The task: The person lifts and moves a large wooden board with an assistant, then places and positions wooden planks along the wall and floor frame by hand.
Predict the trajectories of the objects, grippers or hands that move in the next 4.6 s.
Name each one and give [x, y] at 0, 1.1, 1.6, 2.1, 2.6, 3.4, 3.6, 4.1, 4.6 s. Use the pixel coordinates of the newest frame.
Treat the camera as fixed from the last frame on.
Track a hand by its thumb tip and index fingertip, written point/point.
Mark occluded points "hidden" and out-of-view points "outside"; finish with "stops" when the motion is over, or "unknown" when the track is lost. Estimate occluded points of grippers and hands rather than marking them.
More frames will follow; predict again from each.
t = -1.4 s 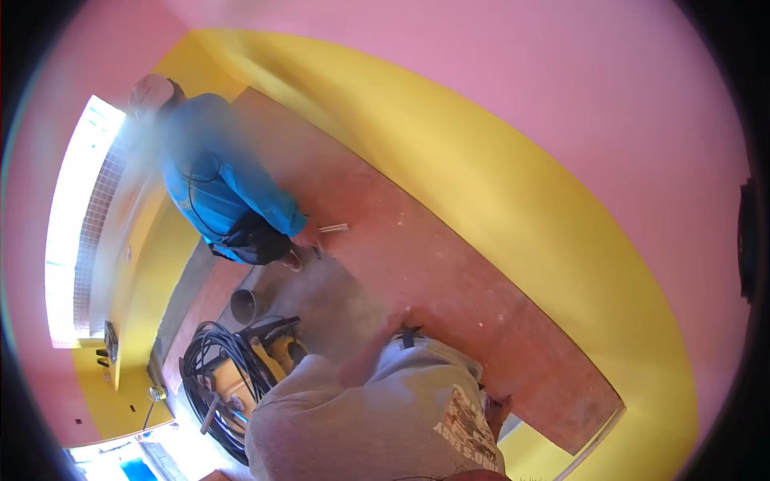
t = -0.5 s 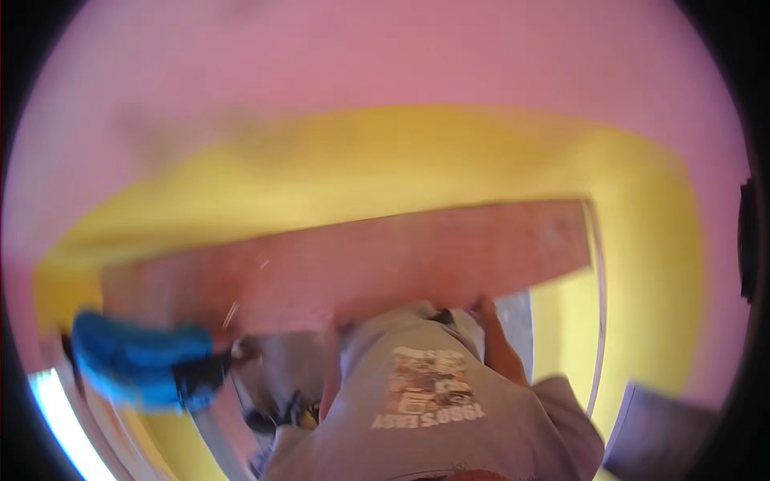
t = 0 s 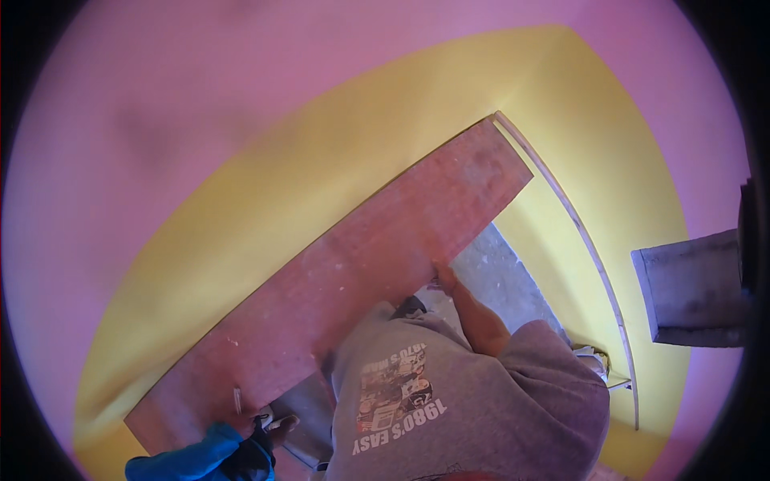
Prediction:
long reddish wooden board: [349, 274] [308, 305] [277, 340] [289, 323] [316, 287] [362, 244] [389, 250] [384, 372] [372, 322]
left hand: [266, 400]/[265, 397] [278, 396]/[275, 396] [319, 357]/[323, 351] [372, 352]/[369, 345] [422, 364]/[422, 361] [478, 375]/[476, 374] [480, 366]/[467, 362] [467, 274]/[451, 279] [463, 250]/[455, 259]
right hand: [436, 258]/[430, 266] [443, 257]/[436, 255] [436, 249]/[428, 248] [481, 214]/[467, 217] [507, 243]/[500, 246] [511, 168]/[495, 174] [501, 165]/[496, 166] [510, 225]/[503, 229] [488, 217]/[483, 223]

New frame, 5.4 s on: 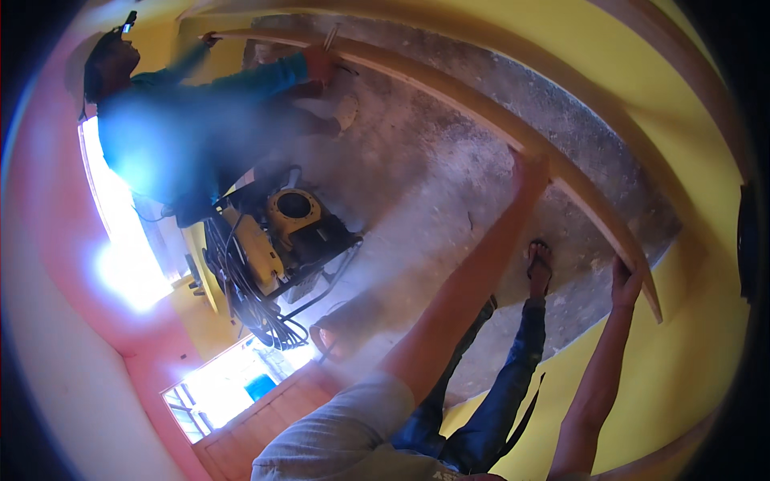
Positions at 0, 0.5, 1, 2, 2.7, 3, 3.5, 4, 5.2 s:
long reddish wooden board: [457, 94] [531, 110] [453, 56] stops
left hand: [543, 152]/[508, 135] [542, 102]/[513, 96] [499, 312]/[494, 316] [399, 330]/[402, 326] [394, 328]/[398, 320] [396, 340]/[399, 335] [396, 330]/[400, 324] [391, 339]/[402, 335] [393, 324]/[405, 322]
right hand: [640, 254]/[635, 244] [656, 195]/[649, 187] [614, 258]/[620, 259] [633, 405]/[661, 414] [648, 401]/[668, 389] [647, 419]/[667, 409] [650, 410]/[668, 399] [658, 371]/[646, 357] [638, 389]/[632, 384]

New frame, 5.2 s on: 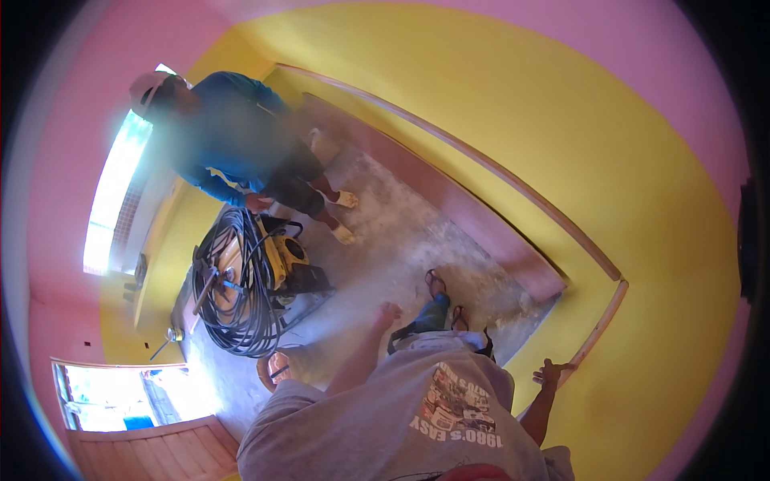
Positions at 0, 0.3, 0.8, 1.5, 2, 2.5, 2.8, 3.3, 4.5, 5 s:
right hand: [546, 358]/[541, 362] [551, 357]/[544, 361] [547, 362]/[545, 366] [552, 356]/[557, 359] [558, 361]/[559, 361] [559, 362]/[568, 361] [558, 363]/[561, 361] [555, 364]/[565, 360] [554, 363]/[576, 364] [556, 367]/[573, 366]

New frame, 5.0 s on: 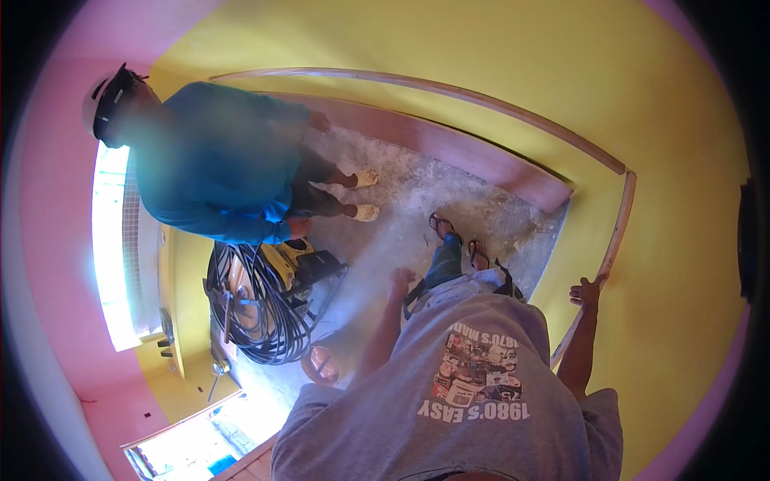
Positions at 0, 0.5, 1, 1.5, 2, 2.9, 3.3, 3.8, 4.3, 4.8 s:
right hand: [585, 277]/[602, 272] [587, 275]/[591, 272] [586, 275]/[599, 271] [584, 275]/[599, 270] [589, 271]/[591, 271] [595, 267]/[583, 277] [587, 273]/[594, 271] stops

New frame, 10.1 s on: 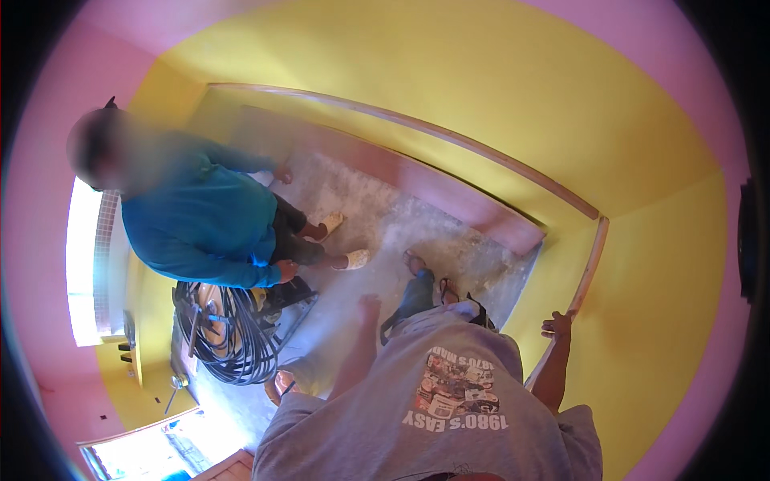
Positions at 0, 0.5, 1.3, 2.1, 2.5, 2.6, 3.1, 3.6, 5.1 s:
left hand: [380, 298]/[378, 293] [385, 295]/[381, 295] [385, 299]/[384, 301] [382, 287]/[385, 288] [395, 299]/[393, 296] [397, 296]/[397, 293] [406, 298]/[407, 296] [397, 296]/[395, 295] [397, 299]/[397, 298]
right hand: [554, 313]/[570, 313] [558, 312]/[567, 312] [561, 309]/[562, 310] [563, 307]/[562, 309] [564, 305]/[563, 307] [564, 304]/[562, 306] [563, 307]/[562, 308] [563, 305]/[562, 307] [575, 306]/[560, 311]

